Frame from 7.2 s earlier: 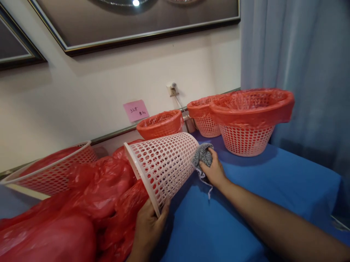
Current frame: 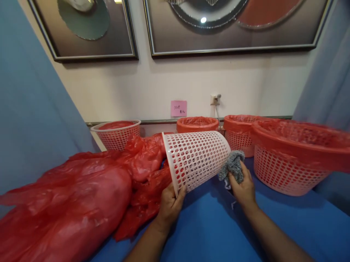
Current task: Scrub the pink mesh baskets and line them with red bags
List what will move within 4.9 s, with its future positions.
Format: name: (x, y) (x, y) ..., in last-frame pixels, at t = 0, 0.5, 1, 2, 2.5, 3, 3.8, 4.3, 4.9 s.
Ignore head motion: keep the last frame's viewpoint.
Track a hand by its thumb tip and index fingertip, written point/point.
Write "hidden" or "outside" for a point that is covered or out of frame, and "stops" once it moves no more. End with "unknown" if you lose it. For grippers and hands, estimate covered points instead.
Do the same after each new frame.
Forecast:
unlined pink mesh basket: (195, 158) (198, 157) (204, 157) (201, 157) (196, 154) (195, 155) (193, 158) (189, 160) (189, 157)
grey knitted scrubbing cloth: (232, 167) (206, 180) (196, 192) (203, 179) (209, 173) (234, 162) (192, 190) (228, 165) (197, 183)
left hand: (186, 184)/(191, 177) (186, 184)/(192, 178) (193, 175)/(196, 179) (195, 191)/(194, 188) (190, 185)/(189, 182) (192, 188)/(191, 186) (189, 186)/(188, 186) (190, 193)/(190, 187) (185, 181)/(183, 184)
right hand: (230, 173)/(237, 160) (216, 189)/(210, 175) (202, 203)/(199, 181) (212, 193)/(208, 173) (214, 185)/(214, 168) (234, 166)/(235, 160) (201, 207)/(193, 189) (231, 167)/(233, 160) (202, 196)/(199, 180)

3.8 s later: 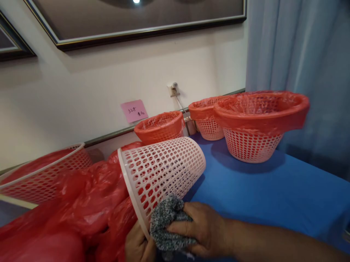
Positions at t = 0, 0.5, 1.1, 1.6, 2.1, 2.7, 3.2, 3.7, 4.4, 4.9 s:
unlined pink mesh basket: (160, 177) (159, 179) (155, 178) (140, 192) (131, 191) (156, 193) (156, 210) (154, 202) (152, 185) (153, 181)
grey knitted scrubbing cloth: (169, 223) (205, 162) (175, 207) (207, 160) (184, 194) (216, 152) (213, 152) (214, 178) (215, 172) (205, 178)
left hand: (161, 224)/(164, 217) (170, 224)/(170, 212) (155, 219)/(156, 219) (123, 224)/(124, 217) (102, 235)/(109, 209) (76, 232)/(101, 212) unknown
right hand: (185, 240)/(168, 222) (208, 165)/(208, 155) (184, 222)/(175, 202) (210, 170)/(208, 154) (195, 199)/(184, 187) (210, 162)/(212, 150) (211, 169)/(210, 153) (199, 181)/(196, 166) (221, 172)/(216, 161) (210, 178)/(201, 171)

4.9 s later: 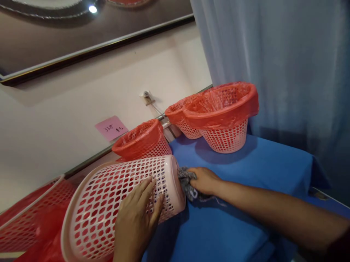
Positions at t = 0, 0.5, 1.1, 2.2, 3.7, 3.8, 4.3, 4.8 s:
unlined pink mesh basket: (125, 205) (123, 198) (122, 197) (121, 197) (118, 200) stops
grey knitted scrubbing cloth: (187, 182) (186, 175) (181, 174) (176, 173) (179, 190) (185, 201) (182, 196) (178, 187)
left hand: (162, 196)/(156, 182) (155, 202)/(151, 190) (154, 191)/(153, 177) stops
right hand: (192, 182)/(183, 176) (189, 177)/(184, 172) (183, 180)/(177, 166) (178, 179)/(173, 173) (181, 195)/(178, 187) (187, 204)/(183, 195) (186, 199)/(181, 194) (182, 197)/(175, 184)

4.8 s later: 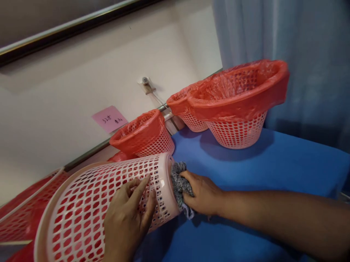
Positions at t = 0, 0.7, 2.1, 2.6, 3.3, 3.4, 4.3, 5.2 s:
unlined pink mesh basket: (110, 207) (106, 211) (84, 230) (85, 231) (89, 230) (90, 231) (91, 232) (87, 234)
grey knitted scrubbing cloth: (181, 186) (183, 182) (161, 220) (163, 206) (178, 220) (178, 201) (174, 210) (168, 216)
left hand: (151, 191)/(149, 178) (151, 193)/(149, 178) (141, 236)/(131, 213) (140, 238)/(127, 219) (141, 237)/(127, 218) (141, 237)/(127, 219) (142, 236)/(128, 218) (147, 232)/(130, 217)
right hand: (185, 198)/(178, 183) (186, 184)/(180, 173) (169, 231)/(159, 206) (168, 216)/(164, 191) (178, 216)/(173, 209) (177, 200)/(173, 190) (176, 219)/(171, 202) (171, 228)/(163, 213)

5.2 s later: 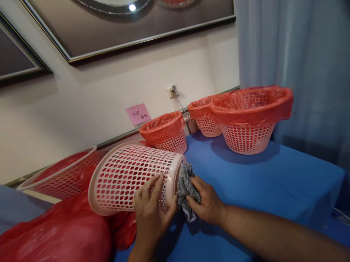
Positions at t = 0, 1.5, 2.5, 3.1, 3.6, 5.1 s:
grey knitted scrubbing cloth: (186, 188) (187, 166) (188, 170) (187, 190) (189, 198) (187, 175)
right hand: (188, 197)/(183, 185) (187, 173)/(185, 163) (188, 177)/(187, 166) (189, 191)/(185, 182) (186, 197)/(183, 190) (188, 176)/(184, 170)

